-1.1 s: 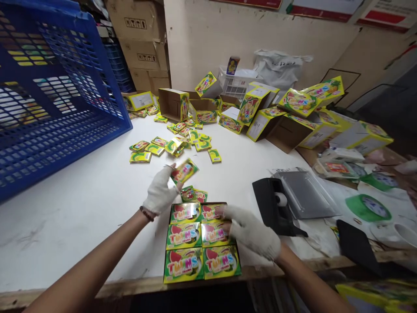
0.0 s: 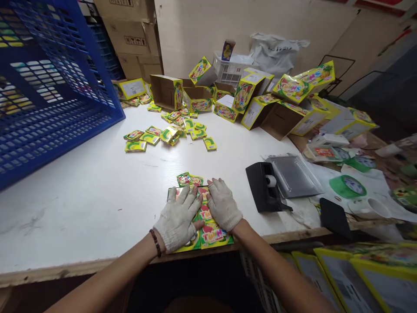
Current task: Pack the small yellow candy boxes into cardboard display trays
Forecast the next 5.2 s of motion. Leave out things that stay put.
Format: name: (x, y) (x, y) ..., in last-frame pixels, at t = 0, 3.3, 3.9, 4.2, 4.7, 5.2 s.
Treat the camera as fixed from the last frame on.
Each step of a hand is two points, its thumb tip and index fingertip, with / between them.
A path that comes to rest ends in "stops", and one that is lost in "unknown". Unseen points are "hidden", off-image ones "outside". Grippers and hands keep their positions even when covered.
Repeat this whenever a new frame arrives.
left hand: (203, 217)/(202, 196) (169, 174)/(168, 175) (180, 198)/(186, 192) (218, 209)/(221, 195) (227, 224)/(226, 196) (224, 222)/(226, 195)
right hand: (208, 193)/(206, 180) (215, 171)/(212, 169) (218, 187)/(215, 188) (221, 197)/(217, 190) (269, 215)/(263, 211) (290, 208)/(292, 215)

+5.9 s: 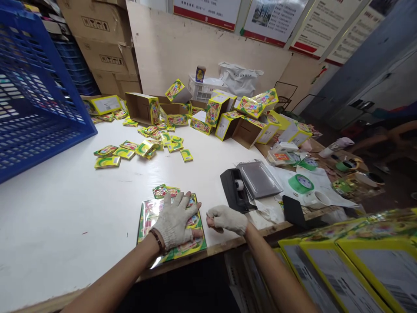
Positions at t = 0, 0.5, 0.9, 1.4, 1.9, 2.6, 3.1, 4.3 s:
filled candy display tray: (171, 229) (171, 229) (172, 226) (184, 199) (184, 200) (183, 199) (186, 199) (188, 200)
clear plastic lid: (171, 226) (171, 226) (172, 224) (184, 197) (184, 198) (184, 197) (187, 197) (188, 198)
left hand: (202, 231)/(201, 204) (200, 232)/(206, 212) (158, 267)/(179, 249) (184, 227)/(194, 217) (172, 237)/(182, 232) (186, 223)/(188, 226) (167, 216)/(172, 211) (172, 230)/(177, 236)

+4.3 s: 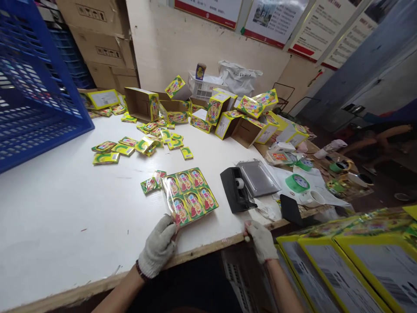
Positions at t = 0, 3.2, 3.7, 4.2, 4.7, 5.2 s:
yellow cardboard display tray: (175, 111) (175, 111) (175, 111) (172, 112) (150, 145) (182, 172)
yellow cardboard display tray: (220, 105) (220, 105) (213, 112) (208, 126) (195, 140) (195, 140)
small yellow candy box: (106, 157) (106, 157) (106, 157) (106, 157) (83, 167) (87, 168)
small yellow candy box: (123, 150) (123, 150) (123, 150) (123, 150) (103, 196) (83, 219)
stack of yellow candy boxes: hidden (143, 146) (143, 146) (143, 146) (127, 191) (97, 238)
small yellow candy box: hidden hidden hidden hidden (152, 188) (132, 201)
small yellow candy box: hidden hidden hidden hidden (135, 170) (118, 182)

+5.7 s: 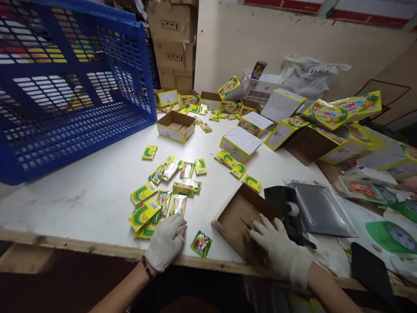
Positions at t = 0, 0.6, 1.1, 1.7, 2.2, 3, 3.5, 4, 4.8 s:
yellow cardboard display tray: (246, 222) (241, 217) (228, 226) stops
small yellow candy box: (143, 193) (143, 193) (143, 193) (143, 193) (143, 193) (143, 193) (143, 193) (145, 189) (160, 215)
stack of yellow candy boxes: (145, 215) (149, 211) (152, 229) (155, 257) (160, 242) (155, 241) (158, 233) (144, 238) (158, 235)
small yellow candy box: (163, 203) (163, 203) (163, 203) (163, 203) (163, 203) (162, 200) (160, 200) (150, 225) hidden
left hand: (185, 226)/(187, 227) (158, 219)/(152, 203) (168, 249)/(168, 256) (139, 225)/(139, 212) (145, 236)/(151, 221) (153, 208)/(151, 199) (148, 211)/(149, 202) (142, 199)/(146, 189) (135, 202)/(152, 196)
right hand: (261, 252)/(246, 233) (222, 235)/(219, 223) (174, 254)/(167, 250) (172, 250)/(162, 250) (174, 243)/(167, 237) (163, 250)/(155, 231) (162, 240)/(158, 225) (153, 246)/(144, 229) (165, 245)/(165, 211)

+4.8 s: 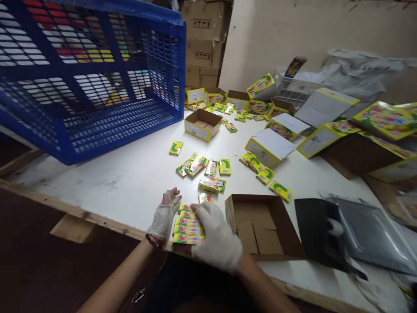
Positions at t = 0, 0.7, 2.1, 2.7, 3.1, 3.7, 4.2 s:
stack of yellow candy boxes: (188, 228) (247, 249) (247, 251) (243, 250) (244, 252) (237, 249) (237, 249)
small yellow candy box: (207, 199) (207, 199) (207, 199) (207, 199) (207, 199) (205, 201) (237, 226)
left hand: (167, 193)/(179, 189) (231, 257)/(228, 216) (242, 268)/(247, 256) (235, 262)/(238, 261) (237, 265)/(238, 261) (211, 210)/(206, 190) (205, 187)/(206, 176)
right hand: (195, 239)/(195, 206) (245, 249)/(241, 246) (268, 226)/(262, 223) (251, 209)/(246, 208) (240, 215)/(239, 213) (238, 212)/(234, 211) (249, 221)/(240, 216)

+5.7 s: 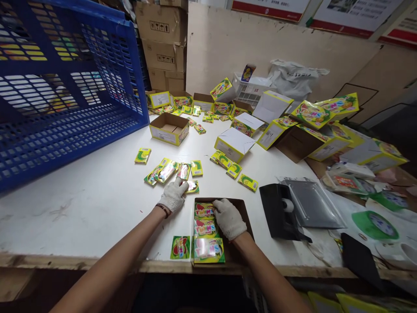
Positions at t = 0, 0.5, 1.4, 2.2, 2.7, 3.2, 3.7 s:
small yellow candy box: (189, 187) (182, 190) (182, 197) (232, 228) (239, 246) (232, 252) (230, 256)
small yellow candy box: (168, 171) (168, 171) (170, 190) hidden hidden hidden hidden
left hand: (182, 194)/(188, 189) (181, 199)/(177, 192) (168, 192)/(170, 192) (211, 262)/(212, 248) (198, 275)/(202, 262) (204, 277)/(207, 265) (159, 179)/(153, 169)
right hand: (214, 208)/(212, 209) (211, 211)/(206, 211) (185, 199)/(187, 200) (235, 229)/(231, 225) (237, 242)/(235, 237) (237, 258)/(229, 247) (222, 243)/(222, 236)

